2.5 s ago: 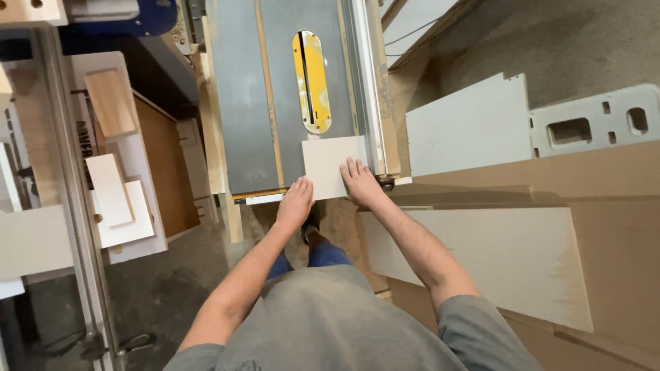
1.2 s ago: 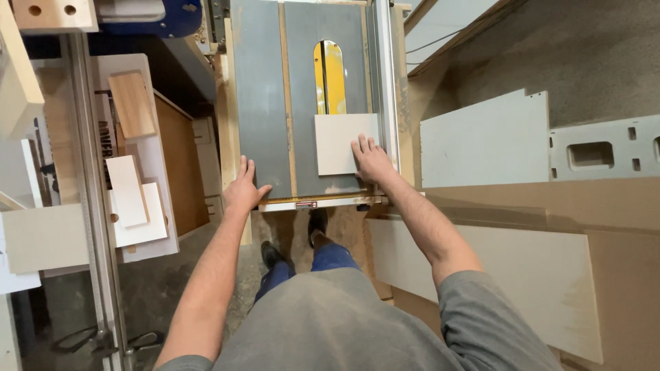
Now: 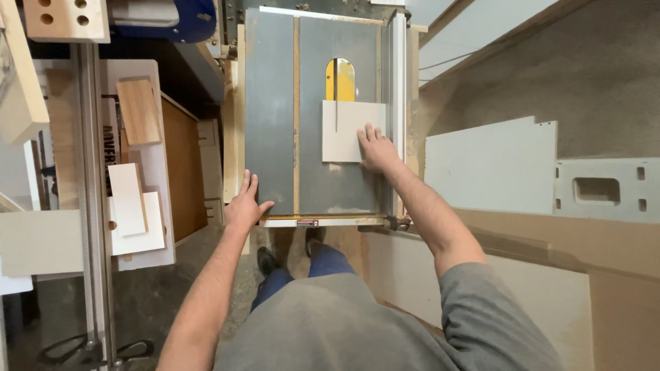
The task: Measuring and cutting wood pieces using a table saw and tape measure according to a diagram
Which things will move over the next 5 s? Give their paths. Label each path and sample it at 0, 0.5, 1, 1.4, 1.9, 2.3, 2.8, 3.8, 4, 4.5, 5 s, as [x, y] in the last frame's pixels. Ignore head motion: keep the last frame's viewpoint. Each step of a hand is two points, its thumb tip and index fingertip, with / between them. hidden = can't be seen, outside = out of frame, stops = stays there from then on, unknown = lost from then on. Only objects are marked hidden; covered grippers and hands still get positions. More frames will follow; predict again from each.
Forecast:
square beige board: [356, 131] [359, 117] [362, 95] [361, 26] outside [311, 240] [228, 348] [220, 355] [215, 357] [229, 354] [367, 363]
left hand: [274, 206]/[257, 178] [274, 206]/[257, 179] [274, 206]/[258, 179] [275, 203]/[258, 176] [278, 201]/[261, 173] [258, 261]/[280, 262] [223, 351]/[226, 354] [206, 362]/[212, 358] [204, 365]/[207, 359] [222, 366]/[225, 355] [361, 364]/[363, 358]
right hand: [361, 166]/[360, 132] [360, 151]/[360, 116] [361, 132]/[360, 96] [360, 66]/[361, 29] [384, 16]/[380, 2] [357, 251]/[352, 240] [277, 246]/[284, 237] [294, 172]/[296, 168] [292, 174]/[294, 168] [260, 338]/[259, 338] outside

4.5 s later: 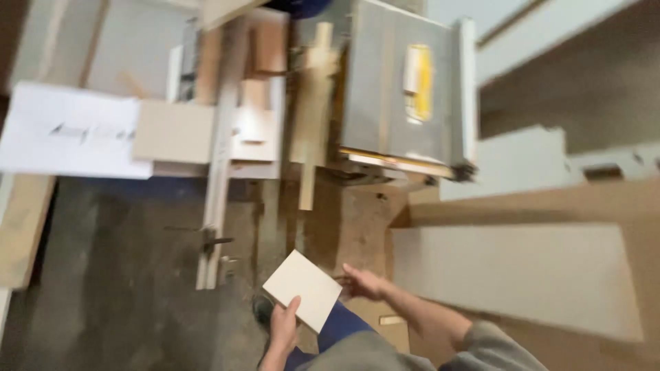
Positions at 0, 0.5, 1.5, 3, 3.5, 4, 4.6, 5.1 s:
square beige board: [302, 290] [442, 297] [518, 140] [399, 86] [502, 70] [542, 163] [342, 357] outside
left hand: [298, 299]/[295, 294] [439, 295]/[437, 294] [487, 155]/[488, 148] unknown
right hand: [343, 266]/[333, 275] [455, 326]/[458, 306] [522, 151]/[525, 147] [408, 84]/[405, 87] [506, 79]/[505, 79] [571, 173]/[563, 162] [339, 244]/[329, 212] [195, 157]/[173, 98]

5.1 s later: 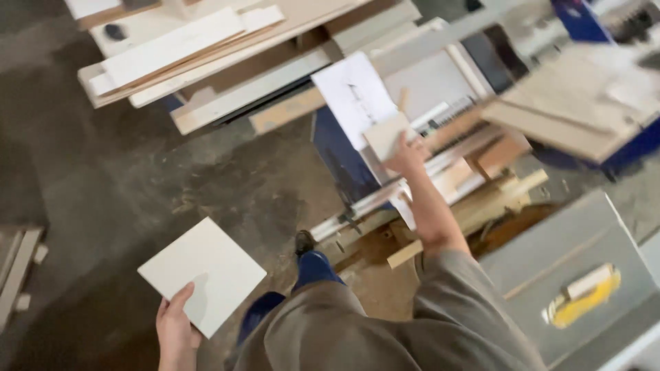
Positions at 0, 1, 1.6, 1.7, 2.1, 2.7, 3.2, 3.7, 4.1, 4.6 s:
square beige board: [202, 275] outside outside outside hidden hidden hidden hidden hidden hidden
square beige board: [389, 136] outside outside outside outside outside outside outside outside outside
left hand: [194, 285]/[186, 276] outside outside outside outside outside outside outside outside outside
right hand: [379, 165]/[407, 128] outside outside outside outside/[92, 8] outside/[103, 20] outside outside outside outside

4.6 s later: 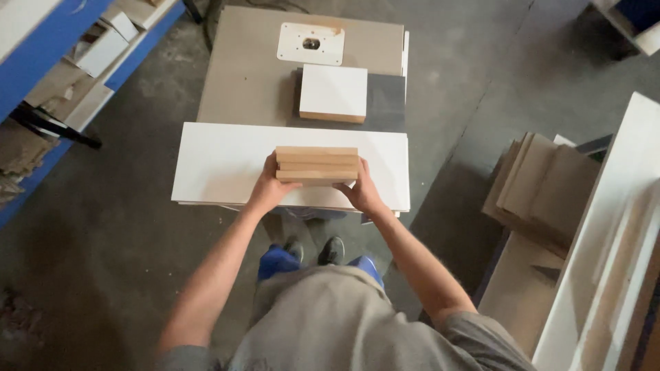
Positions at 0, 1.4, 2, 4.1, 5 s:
square beige board: [317, 176] [315, 165] [322, 161] [302, 165] [302, 165]
left hand: [301, 185]/[276, 147] [299, 182]/[292, 180] [305, 179]/[292, 180] [410, 330]/[404, 329] [317, 194]/[317, 186]
right hand: [333, 186]/[348, 154] [339, 174]/[343, 178] [345, 174]/[346, 181] unknown

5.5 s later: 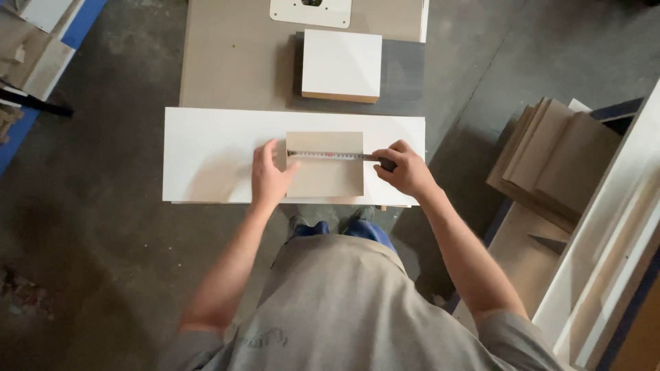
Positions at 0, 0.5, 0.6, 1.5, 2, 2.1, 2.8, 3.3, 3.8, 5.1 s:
square beige board: [325, 165] [325, 165] [325, 165] [325, 165] [325, 165] [325, 165] [325, 165] [325, 165] [325, 165] [342, 64]
black tape measure: [387, 162] [385, 164] [390, 163] [401, 163] [376, 236] [363, 244] [348, 254] [345, 255] [386, 226] [388, 178]
left hand: [298, 166]/[277, 145] [297, 168]/[283, 145] [297, 168]/[283, 146] [294, 169]/[278, 152] [329, 180]/[332, 144] [334, 174]/[337, 133] [336, 175]/[350, 142] [333, 176]/[346, 143] [333, 181]/[341, 134] [320, 69]/[302, 68]
right hand: [376, 171]/[373, 156] [376, 171]/[373, 154] [381, 172]/[379, 155] [391, 170]/[391, 155] [367, 225]/[376, 221] [355, 233]/[365, 231] [344, 243]/[356, 244] [341, 244]/[354, 245] [377, 216]/[398, 218] [361, 71]/[376, 55]

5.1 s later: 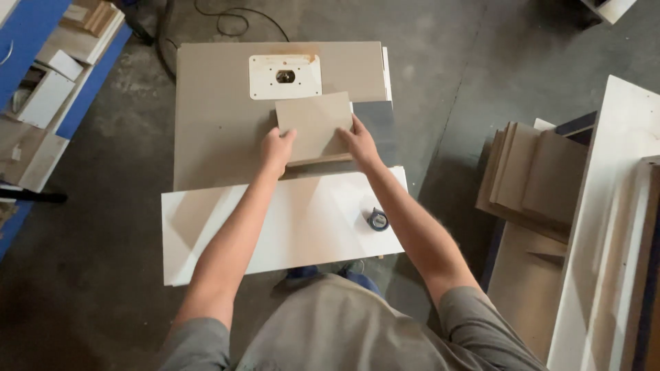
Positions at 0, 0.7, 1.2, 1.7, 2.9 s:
left hand: [296, 132]/[280, 132] [304, 129]/[286, 122] [343, 226]/[334, 221] outside outside
right hand: [333, 130]/[345, 113] [336, 124]/[352, 113] [360, 228]/[330, 218] outside/[435, 353] outside

